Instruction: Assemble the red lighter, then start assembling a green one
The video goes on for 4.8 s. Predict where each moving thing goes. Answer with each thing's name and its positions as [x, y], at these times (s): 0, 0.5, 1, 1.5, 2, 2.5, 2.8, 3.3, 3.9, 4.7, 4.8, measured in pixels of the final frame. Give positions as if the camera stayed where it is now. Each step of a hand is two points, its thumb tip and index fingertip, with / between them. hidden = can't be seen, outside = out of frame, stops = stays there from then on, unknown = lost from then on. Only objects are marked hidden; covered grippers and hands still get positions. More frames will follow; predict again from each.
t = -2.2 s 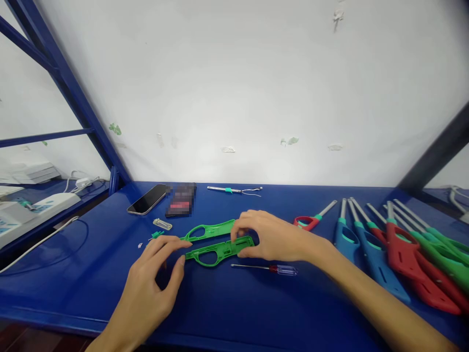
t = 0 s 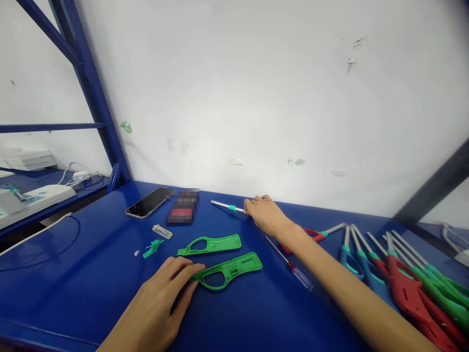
metal lighter nozzle with teal collar and wires: [236, 208] [225, 244] [210, 274] [202, 276] [197, 275] [197, 282] [196, 285] [194, 281] [188, 278] [190, 284] [190, 283]
left hand: [195, 279]/[207, 265] [198, 270]/[205, 237] [204, 283]/[212, 263] [202, 281]/[209, 269] [210, 274]/[214, 257] [198, 286]/[214, 263] [199, 288]/[215, 267] [198, 286]/[211, 266] [185, 282]/[202, 265] [185, 289]/[201, 275] [185, 288]/[200, 278]
right hand: [245, 218]/[244, 206] [254, 242]/[243, 243] [234, 259]/[230, 264] [222, 283]/[216, 262] [231, 265]/[231, 268] [228, 271]/[223, 268] [227, 275]/[223, 273] [227, 271]/[220, 269] [223, 267]/[212, 263] [226, 271]/[212, 270] [228, 271]/[213, 271]

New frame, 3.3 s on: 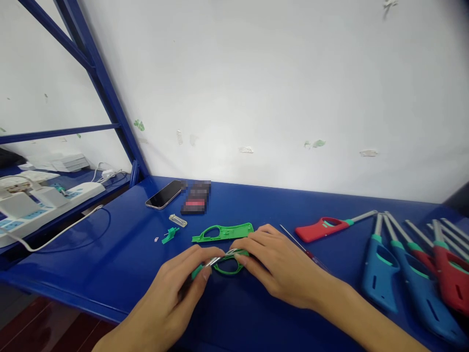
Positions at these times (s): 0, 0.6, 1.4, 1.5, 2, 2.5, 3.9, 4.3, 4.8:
metal lighter nozzle with teal collar and wires: [205, 266] [200, 263] [203, 269] [203, 268] [194, 269] [205, 266] [196, 269] stops
left hand: [210, 271]/[222, 253] [199, 267]/[214, 252] [199, 273]/[213, 261] [199, 272]/[213, 263] [196, 273]/[206, 274] [204, 267]/[215, 265] [225, 258]/[233, 257] stops
right hand: [237, 258]/[231, 256] [234, 254]/[223, 251] [237, 258]/[224, 257] [240, 258]/[225, 257] [240, 261]/[226, 260] [241, 260]/[230, 254] [250, 255]/[249, 261] [248, 251]/[252, 261] [248, 266]/[251, 266]

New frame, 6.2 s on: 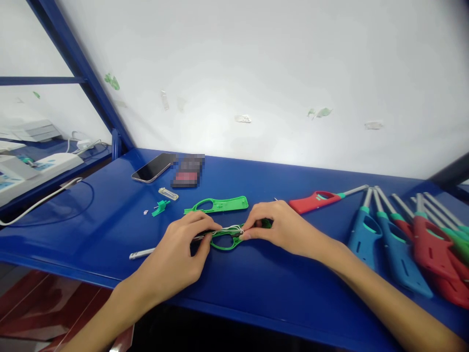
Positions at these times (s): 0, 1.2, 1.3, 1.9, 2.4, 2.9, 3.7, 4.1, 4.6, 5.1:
right hand: [239, 236]/[242, 237] [237, 239]/[245, 241] [236, 240]/[245, 241] [239, 235]/[244, 237] [231, 230]/[235, 227] [236, 226]/[236, 231] stops

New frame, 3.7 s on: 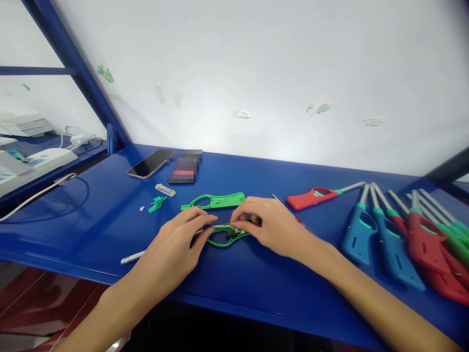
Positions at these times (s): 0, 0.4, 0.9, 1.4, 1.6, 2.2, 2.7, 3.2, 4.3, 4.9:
left hand: [211, 226]/[218, 224] [211, 226]/[216, 226] [210, 227]/[215, 229] [208, 230]/[215, 231] [206, 232]/[217, 230] [208, 232]/[216, 231] [203, 232]/[218, 231] [202, 235]/[220, 232] stops
right hand: [235, 223]/[235, 227] [235, 223]/[235, 227] [234, 224]/[234, 228] [235, 224]/[234, 228] [234, 224]/[234, 228] [236, 224]/[234, 228] [237, 223]/[234, 229] [233, 231]/[232, 231] [235, 233]/[228, 235] [235, 232]/[228, 234]

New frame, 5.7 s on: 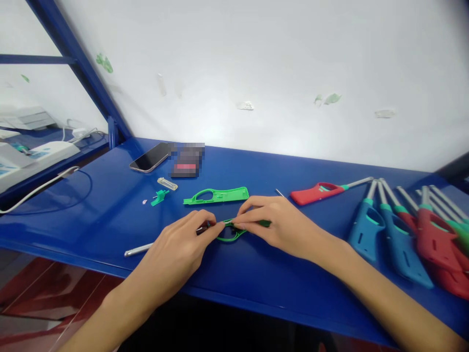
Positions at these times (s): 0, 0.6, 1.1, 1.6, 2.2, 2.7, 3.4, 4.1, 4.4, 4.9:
green lighter casing half with inner ribs: [238, 231] [242, 241] [240, 249] [241, 249] [242, 250] [242, 250] [243, 252] stops
metal lighter nozzle with teal collar and wires: [194, 232] [197, 235] [194, 244] [195, 244] [197, 244] stops
left hand: [204, 231]/[226, 225] [207, 234]/[229, 234] [206, 245]/[228, 239] [205, 245]/[228, 240] [204, 248]/[230, 246] [204, 248]/[228, 243] [206, 247]/[228, 243] [206, 249]/[229, 240] [205, 254]/[214, 234] [196, 249]/[208, 246]
right hand: [238, 225]/[230, 228] [239, 229]/[235, 229] [241, 241]/[239, 245] [244, 240]/[240, 248] [244, 238]/[245, 245] [245, 237]/[244, 244] [247, 240]/[241, 246] [247, 242]/[240, 248] stops

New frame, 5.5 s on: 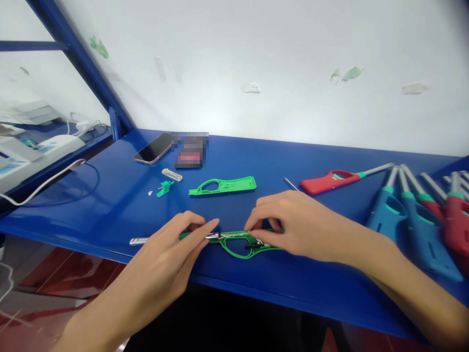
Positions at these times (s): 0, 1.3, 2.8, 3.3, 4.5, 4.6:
left hand: [200, 240]/[220, 222] [196, 243]/[223, 226] [199, 244]/[224, 232] [204, 242]/[223, 233] [201, 243]/[228, 238] [204, 241]/[228, 239]

